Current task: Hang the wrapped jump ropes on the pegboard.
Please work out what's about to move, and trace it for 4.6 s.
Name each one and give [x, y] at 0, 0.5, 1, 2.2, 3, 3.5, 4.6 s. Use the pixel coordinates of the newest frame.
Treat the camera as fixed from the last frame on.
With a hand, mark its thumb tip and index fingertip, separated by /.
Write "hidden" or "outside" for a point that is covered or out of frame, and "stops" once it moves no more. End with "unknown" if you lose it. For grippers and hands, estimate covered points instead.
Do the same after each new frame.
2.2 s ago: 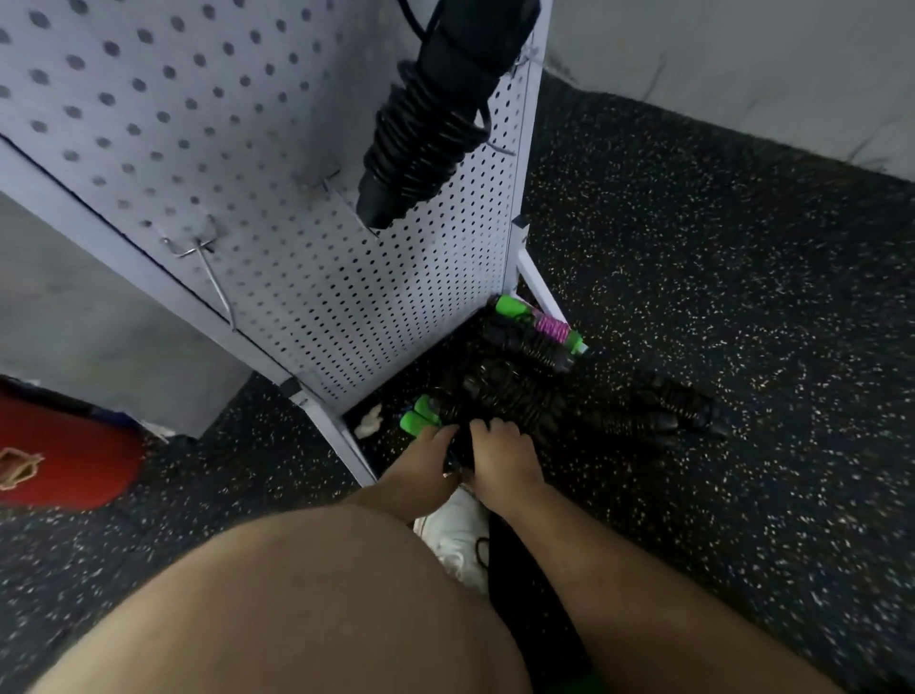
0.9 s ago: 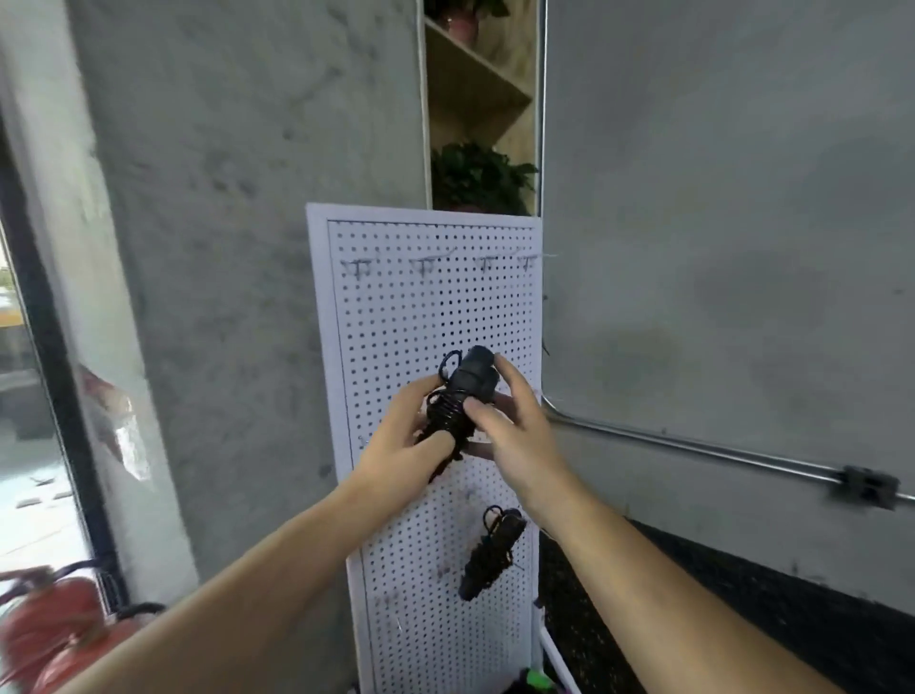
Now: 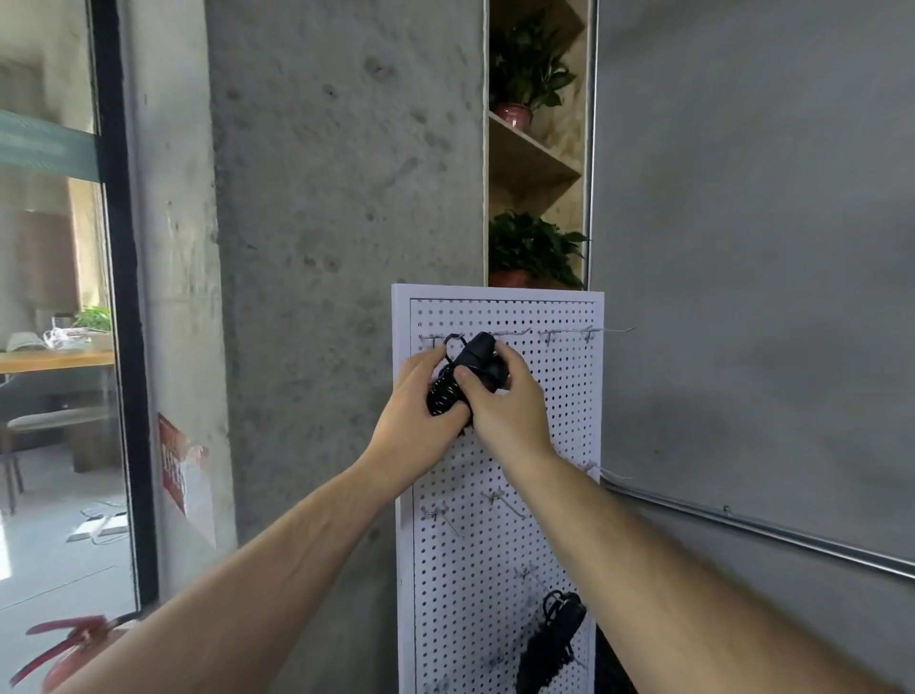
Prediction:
black wrapped jump rope: [465, 376] [461, 397] [442, 407] stops
black wrapped jump rope: hidden hidden hidden outside [676, 592] [633, 500] [538, 363]
left hand: [464, 394]/[450, 342] [455, 451]/[440, 389] [574, 645]/[572, 587] outside [699, 599]/[676, 569] [625, 496]/[612, 464] [530, 397]/[525, 354]
right hand: [461, 365]/[488, 336] [460, 432]/[477, 380] [579, 631]/[575, 594] outside [673, 639]/[695, 583] [643, 487]/[661, 433] [537, 347]/[549, 323]

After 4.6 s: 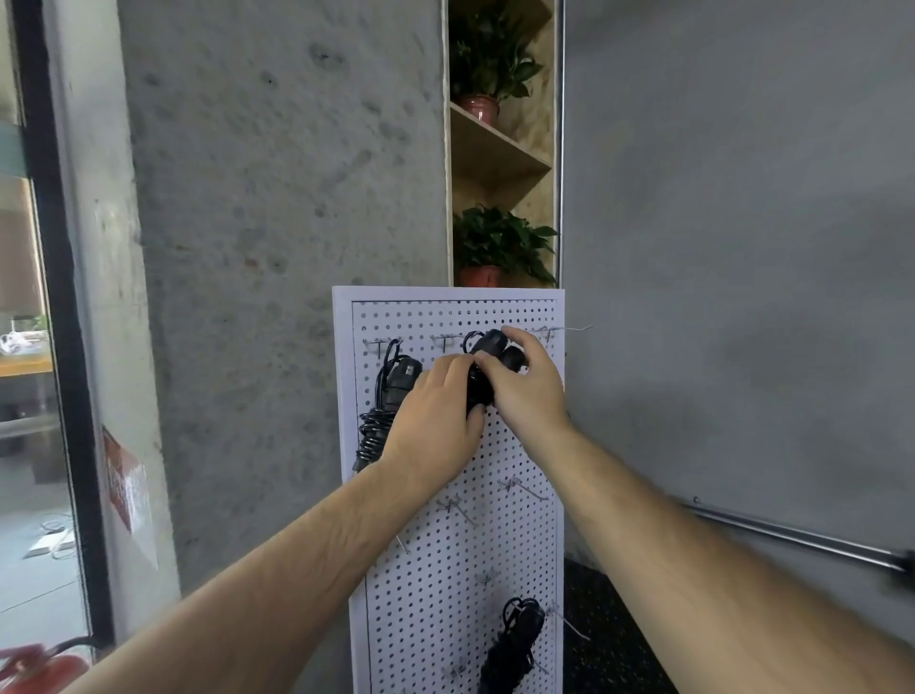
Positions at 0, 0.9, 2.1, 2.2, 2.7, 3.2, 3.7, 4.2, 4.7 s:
black wrapped jump rope: [488, 366] [466, 402] stops
black wrapped jump rope: hidden hidden outside outside outside [656, 612] [636, 582] [613, 510] [574, 363]
left hand: [476, 404]/[472, 358] [536, 500]/[532, 445] outside outside outside [672, 603]/[672, 602] [628, 604]/[632, 566] [603, 554]/[602, 489] [558, 401]/[549, 348]
right hand: [484, 351]/[497, 324] [544, 489]/[543, 443] outside outside outside [661, 668]/[663, 584] [647, 605]/[656, 548] [610, 532]/[625, 480] [565, 380]/[580, 336]

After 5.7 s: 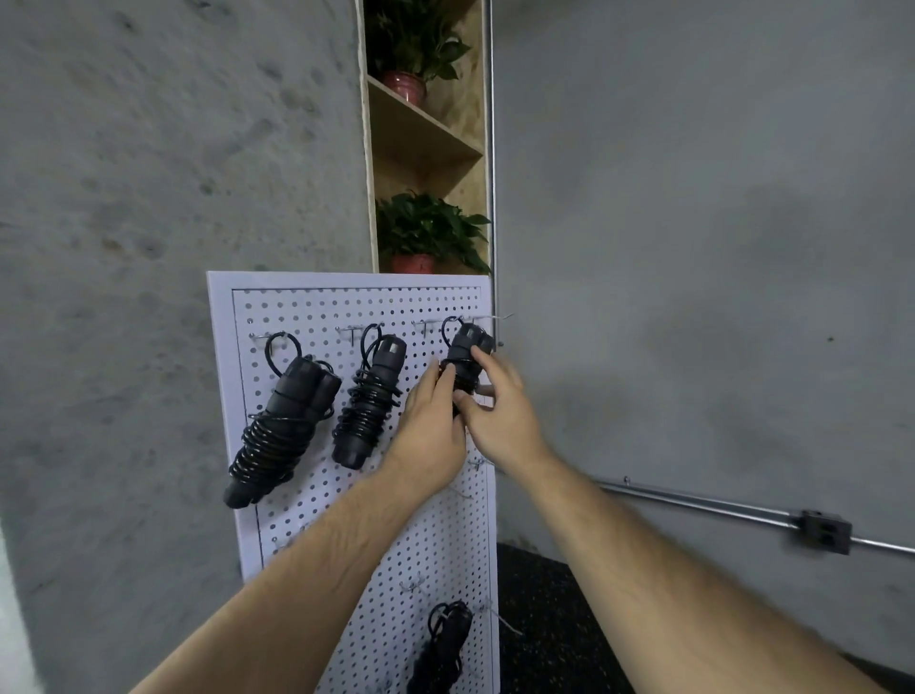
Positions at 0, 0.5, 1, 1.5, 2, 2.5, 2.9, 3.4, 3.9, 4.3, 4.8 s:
black wrapped jump rope: [465, 366] [448, 379] stops
black wrapped jump rope: hidden hidden hidden hidden outside outside [600, 562] [557, 384] [528, 349] [517, 373] [498, 384]
left hand: [453, 411]/[446, 360] [497, 527]/[490, 465] outside outside outside outside [604, 611]/[578, 543] [552, 413]/[537, 365] [524, 381]/[509, 343] [519, 418]/[509, 374] [559, 585]/[551, 538]
right hand: [457, 394]/[469, 348] [507, 520]/[500, 470] outside outside outside outside [620, 569]/[639, 555] [556, 383]/[584, 364] [527, 351]/[551, 330] [524, 398]/[535, 361] [574, 586]/[564, 541]

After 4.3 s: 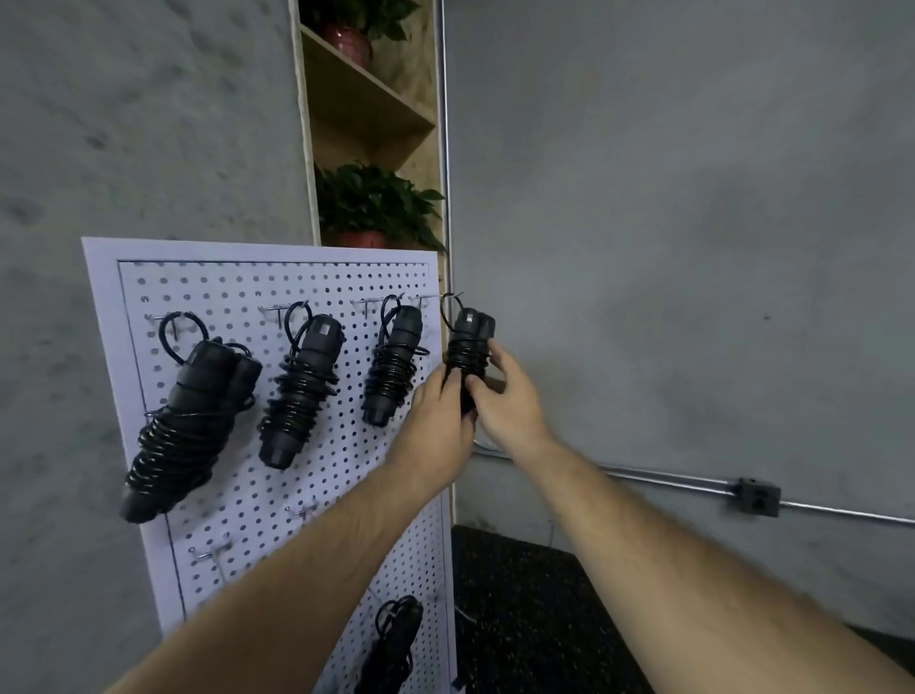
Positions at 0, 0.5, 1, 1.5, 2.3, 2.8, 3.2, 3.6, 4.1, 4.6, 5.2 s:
black wrapped jump rope: [467, 355] [448, 366] stops
black wrapped jump rope: outside outside outside outside outside [471, 672] outside [235, 672] [245, 639] [229, 659] [229, 659]
left hand: [468, 403]/[457, 356] [511, 575]/[503, 526] outside outside outside/[585, 683] outside/[422, 642] outside/[253, 669] outside/[180, 663] outside/[201, 644] outside outside
right hand: [474, 381]/[485, 342] [526, 575]/[516, 528] outside outside outside/[629, 689] outside/[493, 626] [306, 689]/[340, 616] [232, 662]/[261, 591] [235, 649]/[259, 580] outside outside

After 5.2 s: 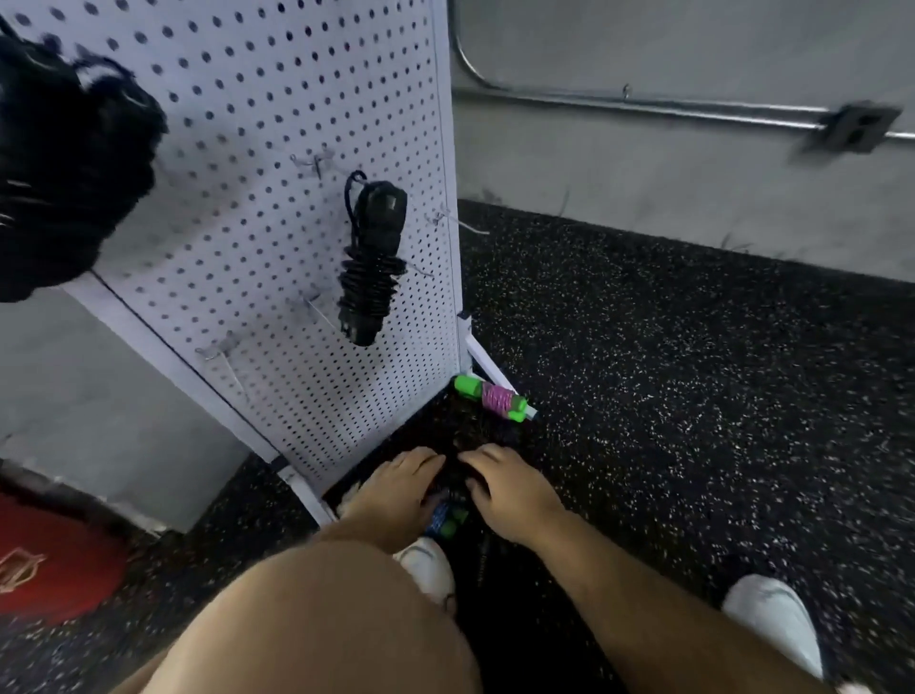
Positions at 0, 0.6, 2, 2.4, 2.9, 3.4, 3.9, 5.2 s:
black wrapped jump rope: hidden [443, 485] [394, 200] [298, 111] [298, 127] [251, 165] stops
blue jump rope with green handles: [442, 518] [442, 518] [442, 518] [442, 518] [442, 518] [442, 518] [442, 518] [482, 409]
left hand: [449, 486]/[443, 447] [435, 504]/[432, 467] [388, 293]/[347, 149] [233, 171]/[153, 6] [249, 186]/[188, 65] [301, 266]/[284, 162] [459, 447]/[461, 397] [459, 435]/[464, 387]
right hand: [468, 478]/[459, 448] [437, 508]/[456, 476] [383, 191]/[424, 56] [233, 92]/outside [251, 131]/[269, 18] [343, 265]/[325, 175] [465, 431]/[460, 380] [491, 414]/[489, 416]

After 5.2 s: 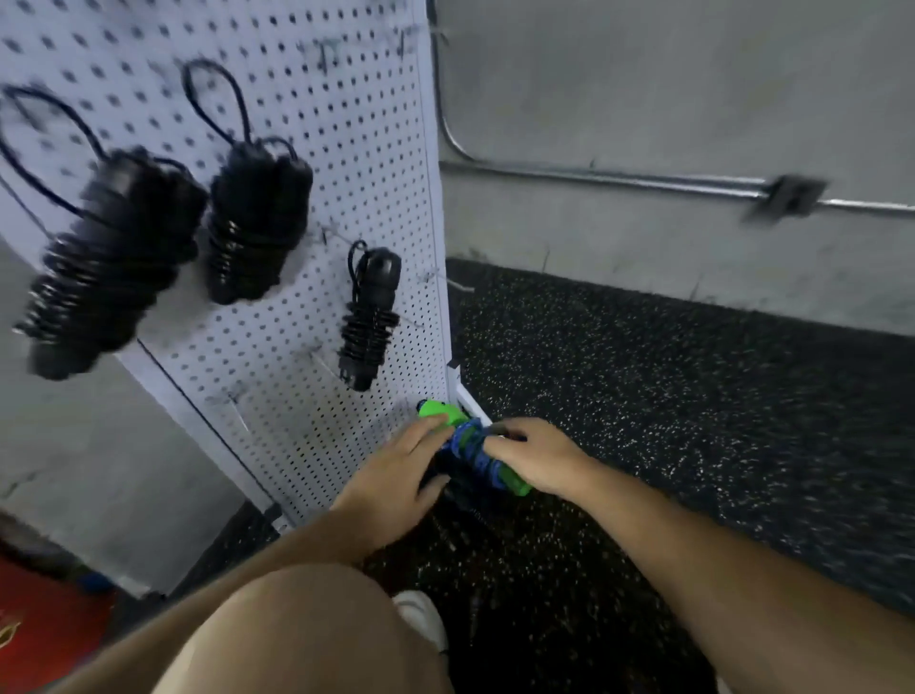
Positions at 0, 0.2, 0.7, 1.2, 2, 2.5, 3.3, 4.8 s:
blue jump rope with green handles: [473, 446] [537, 386] [529, 305] [435, 232] [405, 189] [369, 187] stops
black wrapped jump rope: hidden hidden hidden hidden hidden hidden [496, 590] [598, 218]
left hand: [451, 469]/[455, 422] [492, 369]/[498, 342] [509, 205]/[518, 211] [424, 114]/[429, 103] [346, 43]/[355, 28] [410, 114]/[401, 88] [494, 586]/[485, 556] [597, 248]/[597, 146]
right hand: [481, 448]/[479, 451] [537, 347]/[531, 378] [526, 195]/[503, 172] [453, 80]/[443, 87] [387, 40]/[373, 26] [435, 141]/[419, 120] [509, 594]/[493, 547] [646, 153]/[580, 188]

